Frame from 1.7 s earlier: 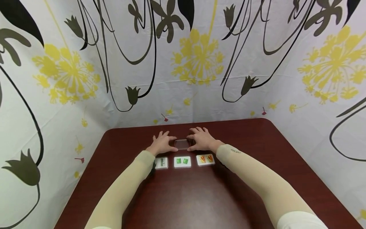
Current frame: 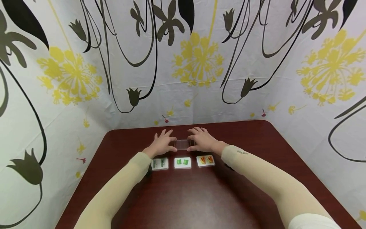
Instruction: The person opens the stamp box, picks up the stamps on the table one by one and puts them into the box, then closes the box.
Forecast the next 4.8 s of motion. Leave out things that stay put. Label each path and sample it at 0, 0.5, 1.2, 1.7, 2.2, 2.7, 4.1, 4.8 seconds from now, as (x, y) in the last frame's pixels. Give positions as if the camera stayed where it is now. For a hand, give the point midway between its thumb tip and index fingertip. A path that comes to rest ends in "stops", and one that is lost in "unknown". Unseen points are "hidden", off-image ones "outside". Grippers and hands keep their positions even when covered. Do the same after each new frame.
clear plastic box lid: (182, 144) (182, 150) (182, 160) (183, 162) stops
left hand: (180, 145) (180, 150) (180, 160) (181, 163) (181, 164) (181, 164) (190, 141) (198, 134)
right hand: (191, 145) (191, 150) (191, 160) (191, 163) (192, 165) (191, 164) (198, 146) (208, 138)

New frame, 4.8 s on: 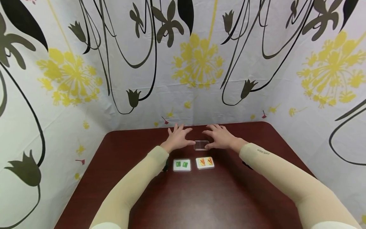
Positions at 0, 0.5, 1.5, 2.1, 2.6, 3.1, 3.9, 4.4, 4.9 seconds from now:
clear plastic box lid: (201, 145) (201, 145) (202, 145) (202, 143) (203, 144) (205, 152) (206, 161) stops
left hand: (197, 135) (201, 141) (201, 146) (201, 143) (202, 145) (203, 154) (204, 163) stops
right hand: (207, 140) (210, 143) (210, 145) (210, 142) (212, 144) (213, 152) (214, 161) unknown

